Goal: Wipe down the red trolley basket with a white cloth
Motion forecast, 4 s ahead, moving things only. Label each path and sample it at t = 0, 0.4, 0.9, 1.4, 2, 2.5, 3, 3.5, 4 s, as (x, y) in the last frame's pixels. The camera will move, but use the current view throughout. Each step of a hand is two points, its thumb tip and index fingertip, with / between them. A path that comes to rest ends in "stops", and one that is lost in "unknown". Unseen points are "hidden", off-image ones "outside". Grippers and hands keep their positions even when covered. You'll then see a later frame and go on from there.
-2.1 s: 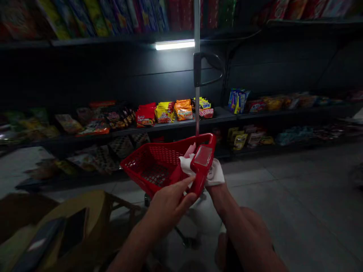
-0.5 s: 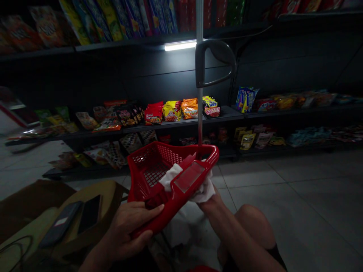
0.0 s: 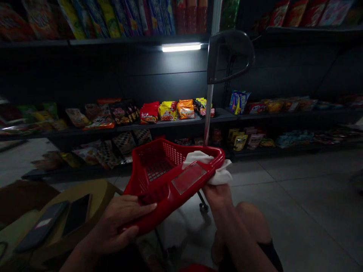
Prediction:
red shopping trolley: (167, 178) (176, 170) (178, 164) (175, 167) (173, 165) (173, 168) (173, 166) (176, 167) (179, 166)
white cloth: (218, 173) (225, 195) (204, 150) (201, 153) (207, 130) (220, 143) (203, 142) (208, 114) (217, 152)
left hand: (136, 224)/(153, 206) (143, 180)/(150, 166) (180, 159)/(179, 153) (173, 161)/(173, 154) (161, 165)/(165, 158) (162, 167)/(166, 161) stops
right hand: (212, 164)/(211, 158) (220, 186)/(216, 178) (203, 148)/(208, 154) (196, 167)/(192, 157) (204, 142)/(203, 139) (220, 144)/(221, 139) (208, 134)/(207, 132) (213, 108)/(214, 101) (211, 169)/(211, 165)

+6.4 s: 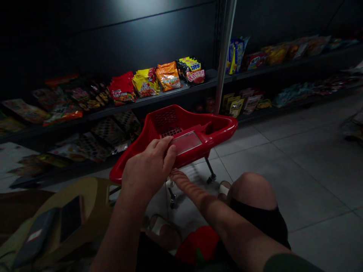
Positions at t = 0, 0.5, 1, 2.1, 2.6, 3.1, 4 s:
red shopping trolley: (177, 140) (172, 138) (170, 143) (160, 156) (168, 158) (168, 157) (168, 141)
white cloth: hidden (202, 159) hidden (172, 142) (166, 174) (159, 204) (168, 165)
left hand: (173, 148)/(171, 138) (169, 142)/(170, 134) (161, 145)/(164, 136) (130, 180)/(146, 176) (95, 178)/(118, 185) (133, 175)/(133, 179) (123, 151)/(126, 153)

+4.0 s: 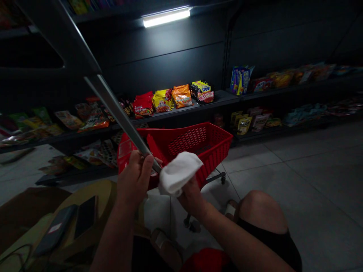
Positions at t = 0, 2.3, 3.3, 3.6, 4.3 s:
red shopping trolley: (181, 151) (164, 163) (179, 160) (177, 159) (175, 160)
white cloth: (179, 172) (200, 166) (235, 146) (193, 160) (176, 178)
left hand: (150, 156)/(149, 158) (122, 149)/(120, 152) (141, 150)/(136, 150) (143, 150)/(138, 149) (148, 152)/(138, 150)
right hand: (175, 187)/(172, 172) (196, 163)/(194, 160) (233, 150)/(236, 146) (192, 169)/(191, 161) (180, 182)/(173, 175)

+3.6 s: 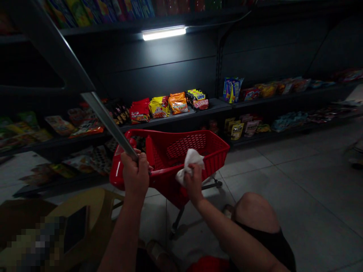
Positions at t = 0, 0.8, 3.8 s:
white cloth: (190, 164) (174, 183) (209, 171)
left hand: (144, 154)/(138, 154) (148, 156)/(139, 155) (178, 171)/(170, 175)
right hand: (189, 173)/(188, 166) (178, 186)/(171, 180) (212, 164)/(214, 160)

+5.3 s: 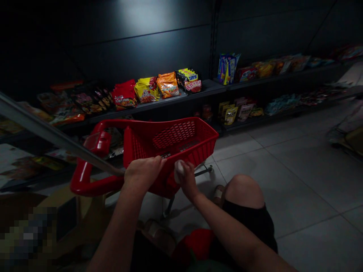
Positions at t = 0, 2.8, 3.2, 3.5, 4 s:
red shopping trolley: (162, 151) (158, 156) stops
white cloth: (179, 171) (174, 199) (170, 201) (199, 172) (185, 185)
left hand: (164, 162)/(156, 166) (159, 164)/(151, 168) (161, 163)/(153, 167) (158, 165)/(150, 169) (156, 166)/(148, 170)
right hand: (179, 174)/(180, 164) (173, 192)/(173, 185) (171, 188)/(173, 182) (201, 162)/(203, 161) (184, 181)/(187, 177)

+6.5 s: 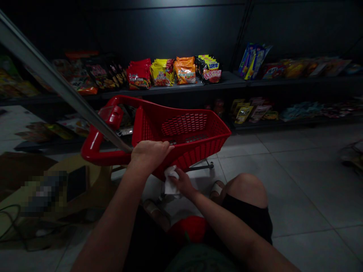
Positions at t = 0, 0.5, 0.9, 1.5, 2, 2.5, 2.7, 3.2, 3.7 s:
red shopping trolley: (171, 140) (173, 138) (172, 138) (170, 137) (168, 136) (164, 134) (162, 134) (165, 135) (164, 138)
white cloth: (171, 182) (189, 170) (203, 160) (219, 148) (210, 155) (207, 163) (208, 154) (216, 139) (203, 144)
left hand: (172, 147)/(162, 149) (172, 146)/(163, 148) (172, 144)/(163, 146) (167, 144)/(158, 147) (159, 140)/(150, 143) (151, 137)/(147, 139) (150, 137)/(145, 138) (151, 140)/(145, 142) (150, 143)/(142, 146)

